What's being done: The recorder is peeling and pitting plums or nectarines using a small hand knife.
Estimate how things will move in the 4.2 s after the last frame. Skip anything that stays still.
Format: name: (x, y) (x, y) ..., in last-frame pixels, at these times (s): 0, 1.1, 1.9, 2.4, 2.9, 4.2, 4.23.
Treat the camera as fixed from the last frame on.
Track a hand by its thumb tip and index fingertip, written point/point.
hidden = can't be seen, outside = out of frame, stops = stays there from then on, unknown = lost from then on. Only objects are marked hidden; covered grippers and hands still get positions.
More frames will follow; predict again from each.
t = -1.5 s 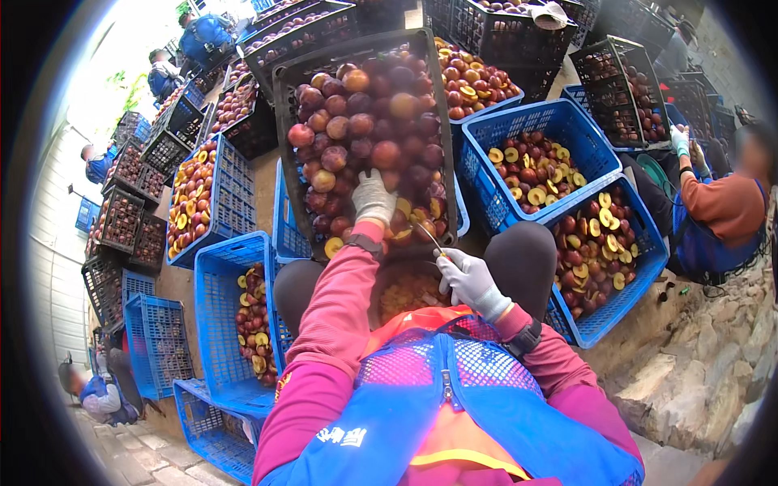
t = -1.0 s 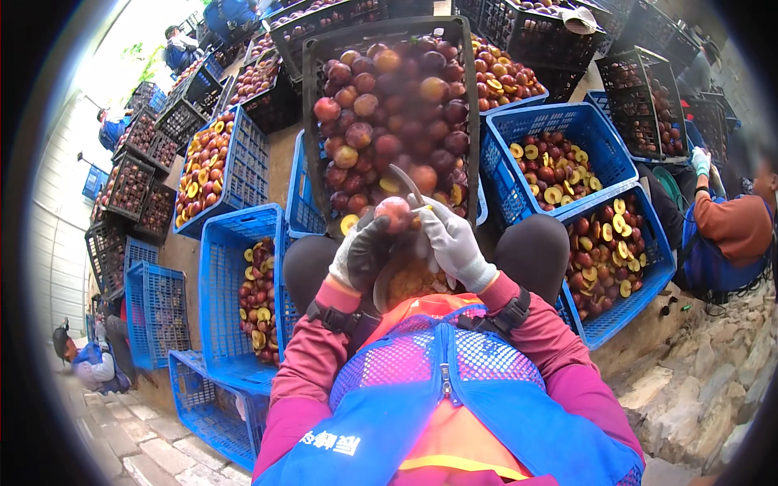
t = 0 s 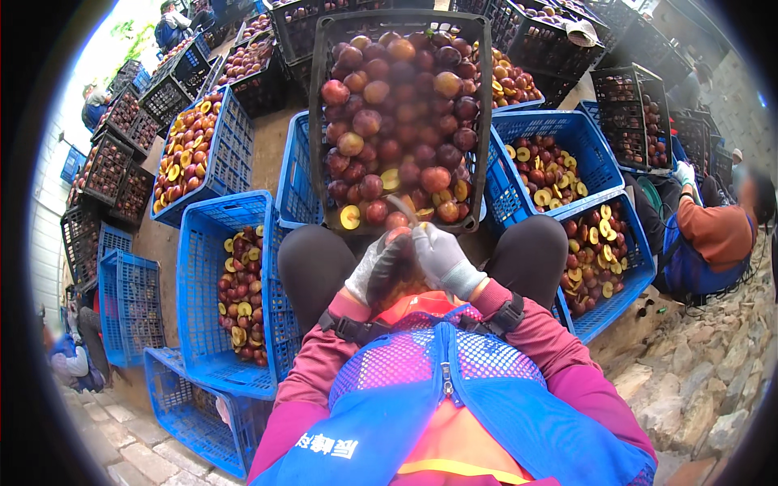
small knife with red handle: (416, 222) (426, 244) (416, 253) (420, 251) (463, 215) (444, 209) (444, 206)
red plum: (397, 226) (395, 227) (387, 227) (400, 231) (415, 233) (386, 241) (380, 237)
left hand: (404, 235)/(411, 247) (386, 229)/(402, 215) (379, 218)/(396, 218) (390, 215)/(399, 221) (405, 221)/(423, 226) (373, 221)/(386, 254) (363, 219)/(377, 247)
right hand: (413, 230)/(414, 226) (433, 262)/(429, 236) (420, 267)/(421, 252) (421, 264)/(423, 239) (446, 229)/(440, 225) (431, 184)/(425, 205) (429, 176)/(423, 198)

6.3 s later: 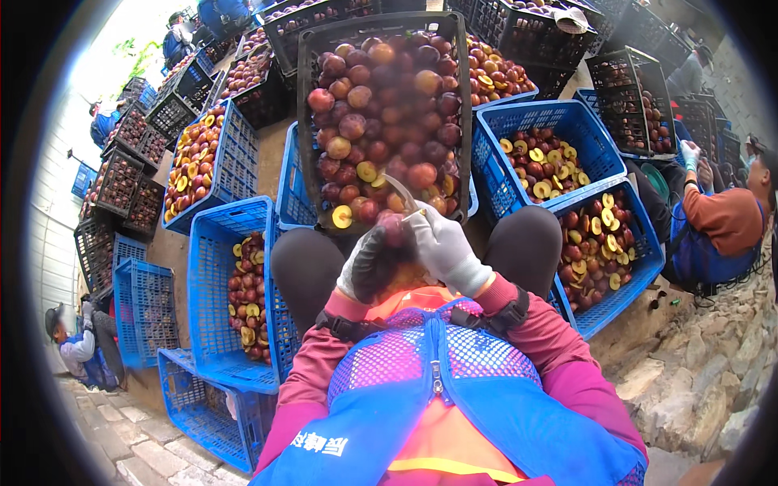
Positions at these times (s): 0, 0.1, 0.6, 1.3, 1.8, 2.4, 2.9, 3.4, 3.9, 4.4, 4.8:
small knife with red handle: (412, 205) (414, 207) (398, 205) (418, 218) (384, 228) (387, 230) (389, 242) (408, 263) (405, 241) (391, 204) (396, 219)
purple-red plum: (393, 228) (388, 226) (389, 224) (359, 211) (360, 214) (368, 217) (367, 224) (346, 227) (391, 245) (385, 244) (372, 235)
left hand: (377, 229)/(399, 220) (374, 225)/(396, 214) (377, 226)/(394, 216) (374, 223)/(364, 196) (338, 221)/(361, 201) (366, 217)/(374, 208) (367, 221)/(368, 213) (325, 216)/(354, 234) (370, 228)/(393, 245) (381, 244)/(391, 247) (358, 221)/(382, 230)
right hand: (412, 215)/(409, 201) (414, 216)/(405, 209) (405, 216)/(408, 208) (421, 233)/(423, 222) (389, 247)/(386, 232) (388, 249)/(391, 237) (390, 258)/(394, 248) (409, 268)/(408, 237) (379, 251)/(395, 237) (373, 241)/(377, 226) (373, 213)/(374, 221)

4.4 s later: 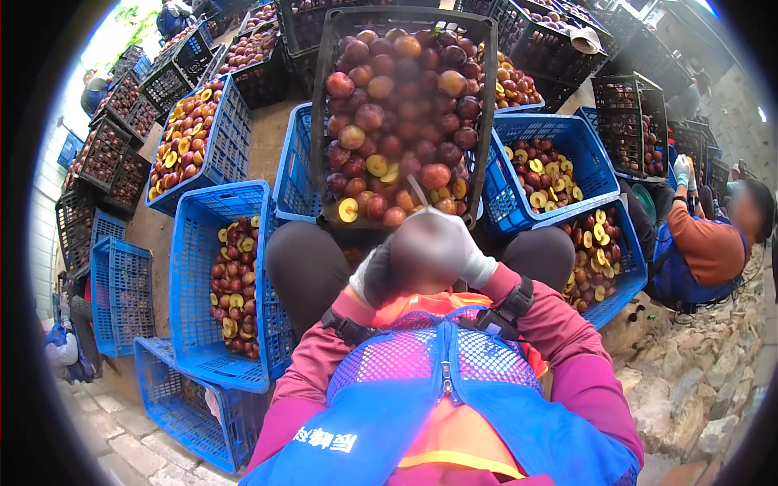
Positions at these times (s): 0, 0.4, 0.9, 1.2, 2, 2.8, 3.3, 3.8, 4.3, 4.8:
small knife with red handle: (427, 205) (427, 221) (469, 206) (494, 232) (465, 191) (443, 210) (457, 202) (433, 223) (440, 236) (450, 230)
purple-red plum: (416, 247) (401, 236) (245, 229) hidden hidden hidden hidden hidden hidden hidden
dark purple plum: hidden hidden hidden hidden (426, 205) (426, 222) (404, 200) (408, 206) (417, 207) (431, 212)
left hand: (411, 246)/(420, 250) (389, 220)/(411, 231) (250, 209)/(245, 206) (397, 180)/(388, 155) (416, 202)/(431, 196) (433, 223)/(437, 214) (416, 209)/(406, 186) (398, 205)/(412, 190) (413, 201)/(424, 200) (438, 208)/(435, 207)
right hand: (405, 243)/(408, 227) (405, 213)/(402, 220) (455, 174)/(446, 186) (484, 229)/(468, 225) (467, 203)/(451, 182) (442, 215)/(439, 212) (456, 223)/(458, 203) (439, 244)/(435, 221) (442, 245)/(452, 234) (446, 244)/(456, 231)

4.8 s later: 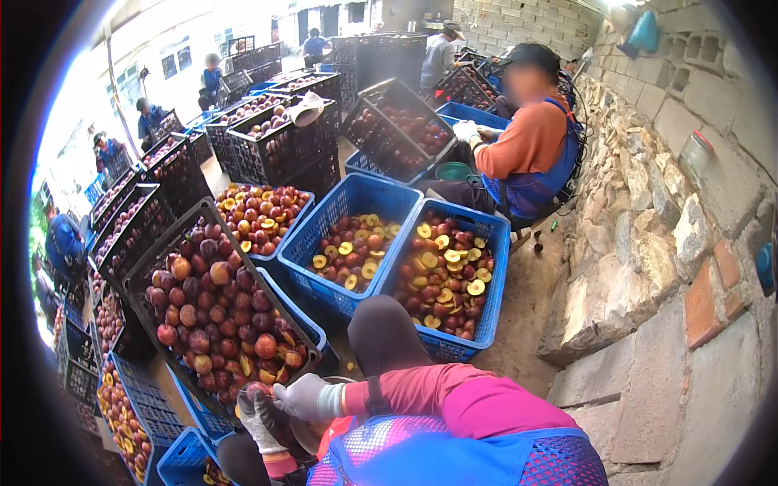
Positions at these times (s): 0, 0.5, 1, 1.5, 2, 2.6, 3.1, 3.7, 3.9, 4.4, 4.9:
small knife with red handle: (277, 394) (280, 375) (275, 406) (265, 383) (277, 410) (251, 389) (275, 380) (307, 368) (317, 367) (301, 355) (265, 372)
dark purple plum: (255, 395) (247, 398) (287, 406) (275, 390) (287, 403) (253, 402) (254, 415) (197, 414) hidden hidden hidden
large red-orange plum: (265, 346) (265, 346) (265, 346) (265, 346) (265, 346) (265, 346) (265, 346) (265, 346) (265, 346) (249, 355) (263, 393)
left hand: (254, 391)/(256, 388) (237, 400)/(247, 398) (306, 413)/(290, 391) (291, 395)/(291, 385) (305, 403)/(301, 389) (242, 397)/(258, 384) (226, 417)/(244, 400) (201, 408)/(185, 407) (262, 368)/(237, 346) (230, 362)/(240, 347) (230, 402)/(256, 386)
right hand: (282, 404)/(282, 391) (284, 393)/(280, 367) (284, 418)/(290, 396) (271, 402)/(280, 385) (282, 412)/(281, 392) (255, 397)/(253, 389) (256, 374)/(252, 377) (297, 372)/(300, 380) (309, 369)/(309, 373) (293, 343)/(281, 339) (267, 378)/(255, 371)

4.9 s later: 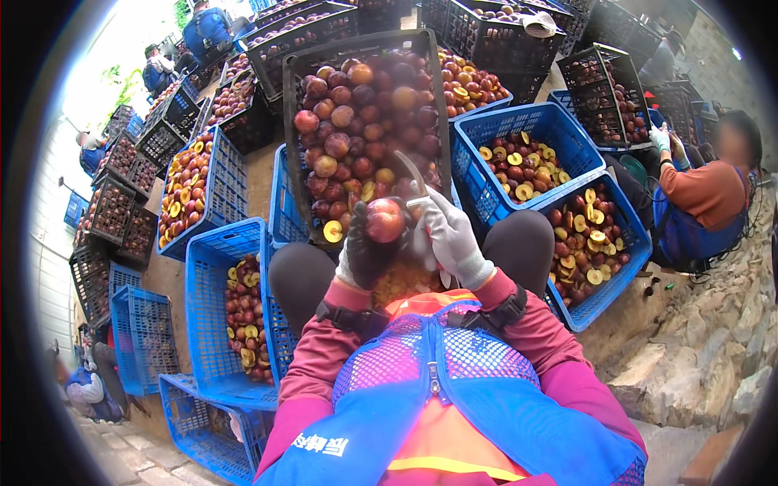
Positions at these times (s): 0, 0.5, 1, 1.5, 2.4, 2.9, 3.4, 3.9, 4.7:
small knife with red handle: (424, 197) (401, 217) (417, 212) (392, 235) (399, 203) (421, 201) (435, 221) (426, 211) (349, 246)
large red-orange plum: (384, 220) (387, 234) (353, 213) (370, 219) (369, 180) (395, 183) (385, 198) (383, 223) (358, 244)
left hand: (355, 204)/(396, 205) (368, 223)/(391, 219) (342, 205)/(351, 192) (363, 225)/(359, 207) (370, 173)/(392, 170) (437, 155)/(440, 156) (405, 185)/(414, 186) (374, 215)/(398, 209) (383, 265)/(383, 242)
right hand: (426, 203)/(411, 189) (401, 224)/(402, 210) (416, 222)/(415, 212) (395, 251)/(395, 240) (405, 214)/(409, 205) (428, 219)/(428, 200) (444, 234)/(443, 198) (400, 224)/(397, 220) (339, 252)/(368, 235)

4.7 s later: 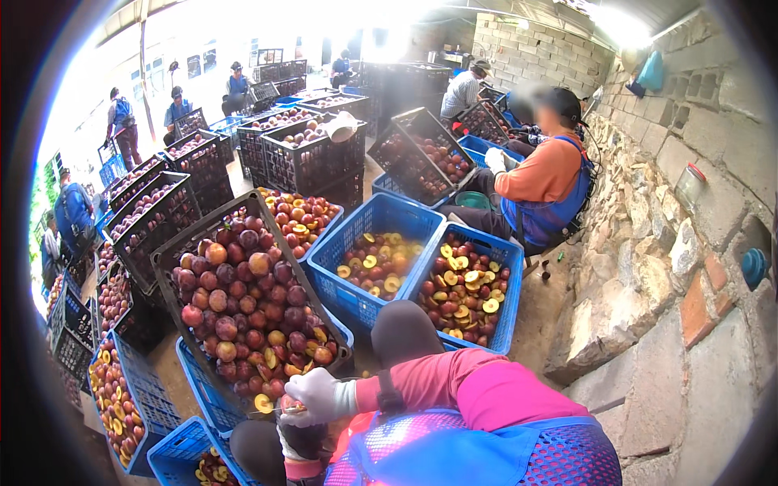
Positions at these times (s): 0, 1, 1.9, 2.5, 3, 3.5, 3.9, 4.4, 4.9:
small knife with red handle: (292, 409) (326, 362) (368, 341) (473, 168) (328, 333) (305, 365) (307, 370) (319, 362) (314, 381)
large red-orange plum: (293, 405) (270, 411) (208, 461) hidden hidden hidden hidden hidden hidden
yellow-fleshed plum half: hidden (310, 359) (270, 358) stops
dark purple plum: hidden hidden hidden hidden (295, 361) (303, 384) (306, 389) (307, 378) (292, 383)
left hand: (323, 410)/(312, 393) (254, 409)/(277, 413) (208, 439)/(190, 435) (311, 340)/(307, 317) (281, 363)/(293, 351) (290, 382)/(301, 369) (306, 382)/(312, 377) (312, 377)/(292, 367) (289, 390)/(284, 373)
right hand: (288, 418)/(300, 395) (308, 346)/(302, 362) (359, 324)/(351, 334) (464, 166)/(458, 175) (337, 342)/(321, 336) (315, 377)/(303, 367) (315, 388)/(315, 384) (331, 368)/(326, 357) (328, 391)/(315, 378)

